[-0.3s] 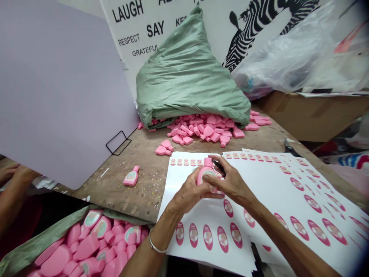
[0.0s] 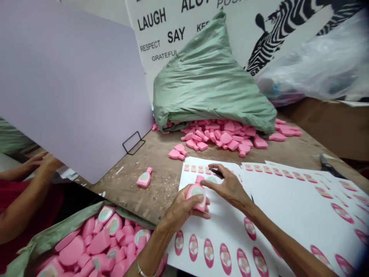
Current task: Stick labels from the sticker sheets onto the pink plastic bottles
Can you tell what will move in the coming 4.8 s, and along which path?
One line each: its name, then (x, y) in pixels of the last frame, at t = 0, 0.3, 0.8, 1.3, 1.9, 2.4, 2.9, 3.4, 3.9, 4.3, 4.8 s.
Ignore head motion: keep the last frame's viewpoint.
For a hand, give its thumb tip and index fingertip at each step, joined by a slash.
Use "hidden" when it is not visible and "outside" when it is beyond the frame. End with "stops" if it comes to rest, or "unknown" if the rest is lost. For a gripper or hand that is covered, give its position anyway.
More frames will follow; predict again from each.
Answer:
black tweezers: (217, 172) (187, 156) (207, 170) (221, 177) (225, 176) (224, 178) (234, 180) (231, 183) (228, 181) (225, 181) (223, 176)
pink plastic bottle: (197, 195) (157, 184) (152, 179) stops
pink plastic bottle: (180, 149) (180, 149) (191, 188) (206, 180) (205, 181) (205, 180) (209, 180) (208, 182) (208, 181) (207, 182) (214, 189)
left hand: (204, 195)/(205, 189) (156, 176)/(159, 184) (194, 181)/(199, 185) (214, 177)/(208, 177) (211, 175)/(207, 176) (210, 175)/(206, 175) (201, 171)/(213, 175) (199, 172)/(214, 179) (205, 175)/(212, 177) (216, 186)/(213, 178) (226, 206)/(220, 191)
right hand: (204, 179)/(208, 167) (183, 159)/(185, 156) (204, 179)/(199, 176) (221, 176)/(221, 178) (218, 174)/(222, 175) (216, 177)/(221, 178) (221, 177)/(216, 174) (219, 180)/(213, 178) (215, 178)/(211, 176) (212, 180)/(217, 169) (210, 188)/(218, 164)

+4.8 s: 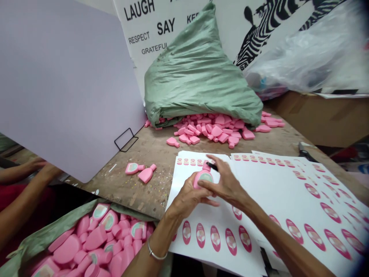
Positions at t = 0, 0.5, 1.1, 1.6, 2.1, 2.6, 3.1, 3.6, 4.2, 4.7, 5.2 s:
black tweezers: (212, 166) (237, 188) (246, 187) (282, 183) (297, 187) (261, 193) (259, 192) (246, 208) (241, 211) (258, 212) (242, 216)
pink plastic bottle: (204, 178) (157, 184) stops
pink plastic bottle: (172, 142) (172, 142) (172, 142) (176, 141) (180, 167) (196, 196) (197, 197) (201, 205) (219, 216) (215, 212) (217, 214)
white sticker sheet: (212, 208) (206, 207) (216, 195) (230, 193) (276, 205) (291, 201) (291, 199) (306, 203) stops
left hand: (214, 192)/(209, 180) (160, 181)/(158, 180) (166, 155)/(168, 148) (176, 144)/(175, 142) (184, 163)/(182, 168) (200, 190)/(198, 192) (202, 192)/(198, 192) (206, 199)/(206, 202) (227, 212)/(222, 208) (220, 207)/(220, 205) (206, 198)/(220, 205)
right hand: (201, 178)/(208, 155) (228, 186)/(239, 188) (236, 183)/(244, 193) (265, 178)/(277, 192) (287, 189)/(292, 180) (261, 200)/(261, 188) (256, 198)/(260, 187) (246, 206)/(245, 208) (239, 209)/(239, 213) (244, 207)/(249, 210) (229, 212)/(224, 210)

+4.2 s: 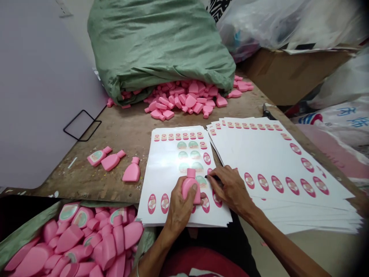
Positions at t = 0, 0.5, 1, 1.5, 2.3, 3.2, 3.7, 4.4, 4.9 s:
black tweezers: (212, 177) (226, 176) (211, 184) (211, 183) (202, 153) (203, 114) (203, 85) (208, 86) (197, 171)
pink plastic bottle: (191, 188) (187, 186) (189, 188) (188, 188) (155, 185) (120, 159) stops
pink plastic bottle: hidden hidden hidden hidden hidden (166, 132) (152, 93) (148, 97) (166, 178)
heap of pink bottles: (183, 100) (183, 100) (183, 100) (183, 100) (183, 100) (183, 100) (177, 103) (174, 112) (175, 116)
left hand: (198, 183)/(195, 179) (191, 180)/(193, 177) (177, 175)/(192, 177) (181, 179)/(193, 180) (160, 184)/(162, 178) (171, 132)/(168, 134) (156, 94)/(155, 93) (155, 100)/(155, 96) (170, 173)/(173, 172)
right hand: (210, 176)/(211, 179) (214, 174)/(219, 176) (199, 184)/(196, 181) (198, 184)/(195, 180) (189, 156)/(191, 149) (199, 115)/(198, 116) (202, 84)/(200, 86) (201, 85)/(197, 89) (194, 169)/(196, 171)

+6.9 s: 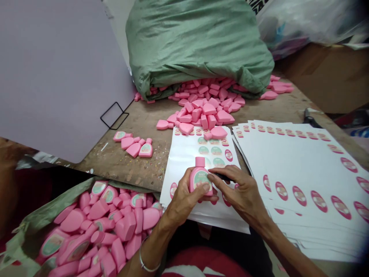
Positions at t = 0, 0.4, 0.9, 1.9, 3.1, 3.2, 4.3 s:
black tweezers: (222, 177) (227, 149) (223, 139) (219, 159) (224, 164) (224, 163) (207, 156)
pink plastic bottle: (201, 178) (187, 181) (148, 157) (139, 149) stops
pink plastic bottle: (217, 133) (217, 133) (213, 138) (197, 162) (200, 165) (201, 165) (157, 152)
left hand: (210, 182)/(207, 173) (194, 179)/(196, 176) (179, 153)/(172, 144) (200, 157)/(200, 158) (189, 153)/(207, 159) (199, 158)/(207, 159) (193, 146)/(191, 143)
right hand: (213, 176)/(211, 172) (211, 156)/(215, 144) (211, 147)/(219, 138) (213, 159)/(216, 159) (209, 163)/(207, 160) (210, 162)/(208, 159) (198, 158)/(199, 152)

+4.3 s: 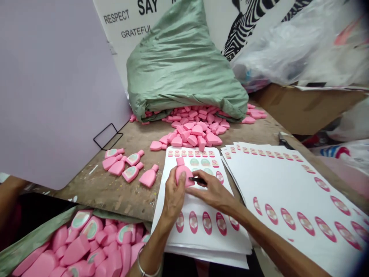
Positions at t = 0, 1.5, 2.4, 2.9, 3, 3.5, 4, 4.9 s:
black tweezers: (199, 180) (224, 184) (225, 188) (226, 177) (216, 177) (216, 143) (220, 170) (228, 170)
pink plastic bottle: (184, 174) (205, 186) (204, 190) (204, 190) (206, 194) (135, 191) stops
pink plastic bottle: hidden hidden hidden hidden hidden (207, 143) (195, 178) (201, 174)
left hand: (186, 171)/(183, 166) (213, 184)/(206, 178) (193, 178)/(208, 180) (217, 196)/(212, 185) (216, 200)/(213, 190) (169, 173)/(164, 164) (203, 174)/(198, 174) (209, 169)/(205, 171)
right hand: (191, 183)/(192, 175) (220, 182)/(223, 183) (214, 186)/(210, 183) (209, 187)/(215, 169) (203, 187)/(208, 169) (206, 142)/(211, 148) (218, 168)/(219, 168) (219, 168)/(224, 168)

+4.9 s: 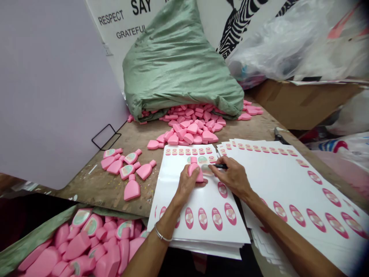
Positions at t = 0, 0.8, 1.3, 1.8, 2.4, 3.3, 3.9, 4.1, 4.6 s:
black tweezers: (220, 166) (218, 171) (210, 163) (191, 139) (205, 164) (204, 169) (205, 173) (204, 173) (199, 162)
pink plastic bottle: (195, 172) (197, 174) (199, 178) (146, 173) stops
pink plastic bottle: hidden hidden hidden (193, 130) (184, 173) (184, 173) (185, 175) stops
left hand: (201, 167)/(199, 168) (189, 162)/(204, 169) (210, 187)/(207, 176) (151, 168)/(145, 160) (187, 166)/(188, 169) (186, 166)/(188, 168) (175, 165)/(189, 168) (175, 165)/(189, 167) (195, 182)/(193, 174)
right hand: (212, 165)/(217, 165) (205, 170)/(203, 170) (198, 173)/(203, 155) (190, 140)/(193, 138) (201, 165)/(202, 163) (197, 168)/(202, 168) (193, 172)/(191, 172) (192, 172)/(190, 172) (187, 173)/(193, 156)

